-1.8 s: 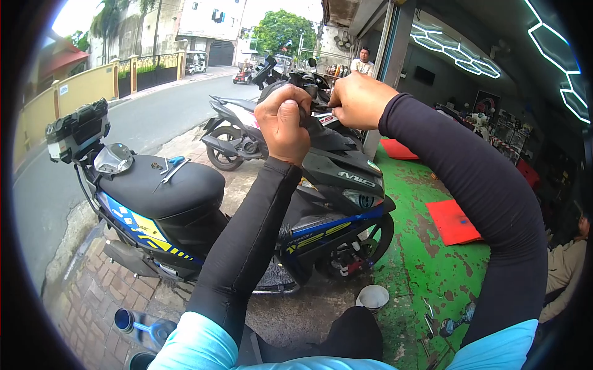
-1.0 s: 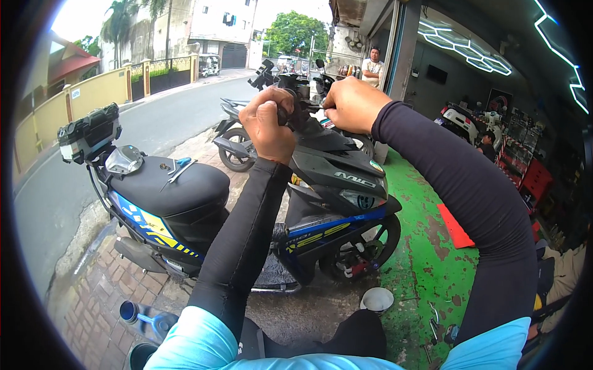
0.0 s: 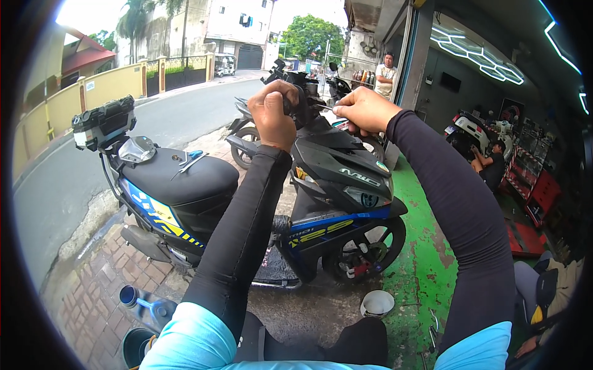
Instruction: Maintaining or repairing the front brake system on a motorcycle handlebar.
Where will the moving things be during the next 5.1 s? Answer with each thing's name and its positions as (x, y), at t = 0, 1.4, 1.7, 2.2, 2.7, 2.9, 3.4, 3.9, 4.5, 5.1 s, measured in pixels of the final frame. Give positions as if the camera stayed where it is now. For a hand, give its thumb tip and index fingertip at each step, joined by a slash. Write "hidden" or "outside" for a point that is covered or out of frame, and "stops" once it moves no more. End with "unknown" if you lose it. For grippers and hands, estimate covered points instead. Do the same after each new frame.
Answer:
small screwdriver with dark handle: (331, 108) (323, 110) (322, 111) (323, 110) (324, 111) (324, 110) (326, 106) (323, 108) (323, 113) (314, 111)
left hand: (278, 92)/(292, 101) (287, 91)/(296, 99) (293, 98)/(294, 99) (292, 94)/(289, 95) (293, 97)/(288, 97) (293, 96)/(292, 99) (294, 95)/(289, 98) (291, 98)/(284, 101) (278, 95)/(290, 107) (273, 98)/(283, 112)
right hand: (337, 110)/(338, 116) (325, 125)/(323, 122) (325, 114)/(320, 120) (326, 115)/(327, 122) (325, 116)/(329, 119) (324, 112)/(328, 124) (329, 124)/(335, 128) (328, 111)/(334, 121) (334, 134)/(335, 119) (323, 131)/(320, 115)

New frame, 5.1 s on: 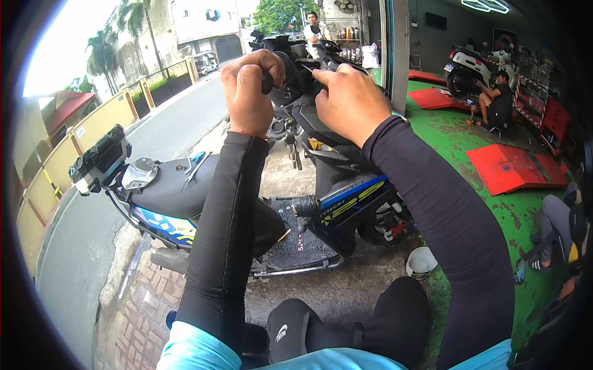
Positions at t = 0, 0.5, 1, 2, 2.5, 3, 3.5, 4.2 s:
small screwdriver with dark handle: (310, 71) (306, 84) (300, 80) (307, 78) (327, 65) hidden hidden hidden
left hand: (257, 65)/(275, 80) (253, 64)/(272, 80) (254, 62)/(272, 78) (261, 58)/(278, 73) (267, 66)/(282, 79) (269, 64)/(283, 81) stops
right hand: (327, 90)/(319, 74) (305, 92)/(305, 80) (297, 90)/(303, 81) (309, 93)/(307, 84) (344, 67)/(335, 61) (313, 55)/(316, 49) (303, 45)/(310, 39) (315, 51)/(332, 46)

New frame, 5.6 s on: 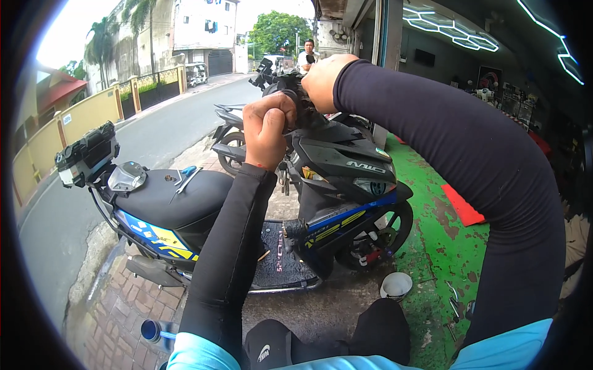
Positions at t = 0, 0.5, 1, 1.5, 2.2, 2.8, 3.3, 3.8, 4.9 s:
small screwdriver with dark handle: hidden (312, 96) (317, 108) (329, 103) hidden hidden hidden hidden (326, 100)
left hand: (280, 110)/(286, 123) (278, 112)/(284, 126) (269, 119)/(276, 130) (279, 110)/(283, 124) (283, 110)/(287, 123) (289, 108)/(296, 119) unknown
right hand: (324, 103)/(325, 97) (322, 102)/(331, 98) (328, 110)/(330, 112) (337, 106)/(342, 106) (321, 100)/(321, 93) (329, 93)/(334, 85) unknown

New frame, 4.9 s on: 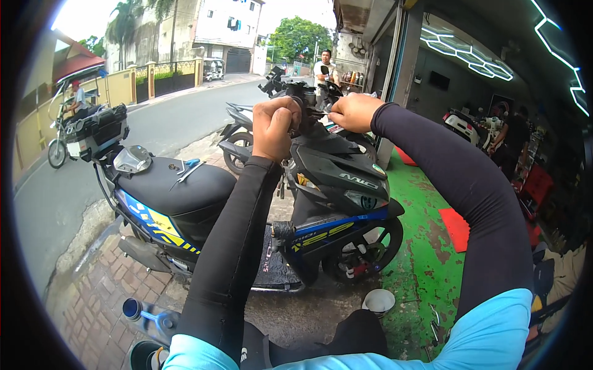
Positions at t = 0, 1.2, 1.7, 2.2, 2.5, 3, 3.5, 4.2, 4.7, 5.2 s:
small screwdriver with dark handle: (326, 113) (333, 116) (327, 116) (329, 113) (331, 114) (333, 117) (327, 116) (328, 113) (331, 116) (334, 147)
left hand: (288, 109)/(294, 121) (318, 112)/(312, 129) (319, 126)/(296, 129) (326, 132)/(314, 134) (328, 133)/(317, 134) (330, 131)/(318, 131) (321, 136)/(311, 135) (326, 129)/(313, 133) (325, 133)/(314, 131) (303, 144)/(295, 144)
right hand: (333, 117)/(341, 121) (347, 126)/(343, 115) (341, 119)/(341, 118) (350, 115)/(348, 123) (356, 113)/(345, 119) (356, 120)/(343, 124) (342, 123)/(344, 127) (353, 114)/(350, 119) (357, 119)/(347, 123) (332, 153)/(334, 155)

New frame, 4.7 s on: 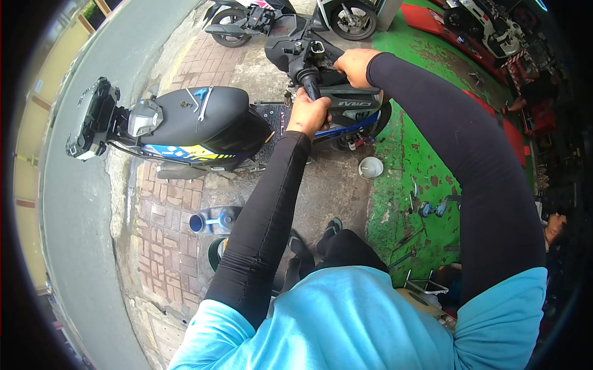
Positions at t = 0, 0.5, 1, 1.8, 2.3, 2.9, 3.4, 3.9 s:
small screwdriver with dark handle: (332, 68) (334, 96) (341, 87) (329, 76) (328, 75) (330, 69) (335, 68) (337, 74)
left hand: (328, 103)/(318, 92) (311, 117)/(304, 107) (329, 98)/(311, 91) (324, 99)/(302, 89) (321, 105)/(296, 91) (326, 104)/(297, 89) (329, 102)/(303, 87) (320, 110)/(299, 91)
right hand: (356, 76)/(346, 73) (333, 106)/(335, 101) (344, 92)/(343, 86) (333, 86)/(335, 88) (334, 80)/(338, 78) (354, 76)/(344, 73) (356, 76)/(350, 75) (356, 82)/(350, 81)

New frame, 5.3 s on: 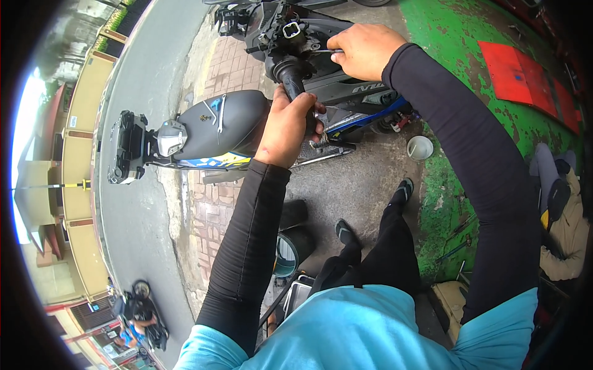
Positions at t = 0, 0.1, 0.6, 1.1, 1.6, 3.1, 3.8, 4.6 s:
small screwdriver with dark handle: (334, 51) (329, 52) (338, 47) (337, 57) (326, 50) (321, 44) (324, 47) (320, 42)
left hand: (312, 95)/(306, 92) (312, 95)/(306, 93) (315, 88)/(315, 89) (320, 56)/(317, 50) (322, 73)/(313, 51) (308, 58)/(319, 51) (304, 60)/(318, 54) (314, 63)/(324, 53)
right hand: (339, 54)/(337, 47) (338, 55)/(337, 49) (340, 52)/(340, 45) (341, 64)/(336, 54) (331, 56)/(324, 52) (329, 50)/(319, 42) stops

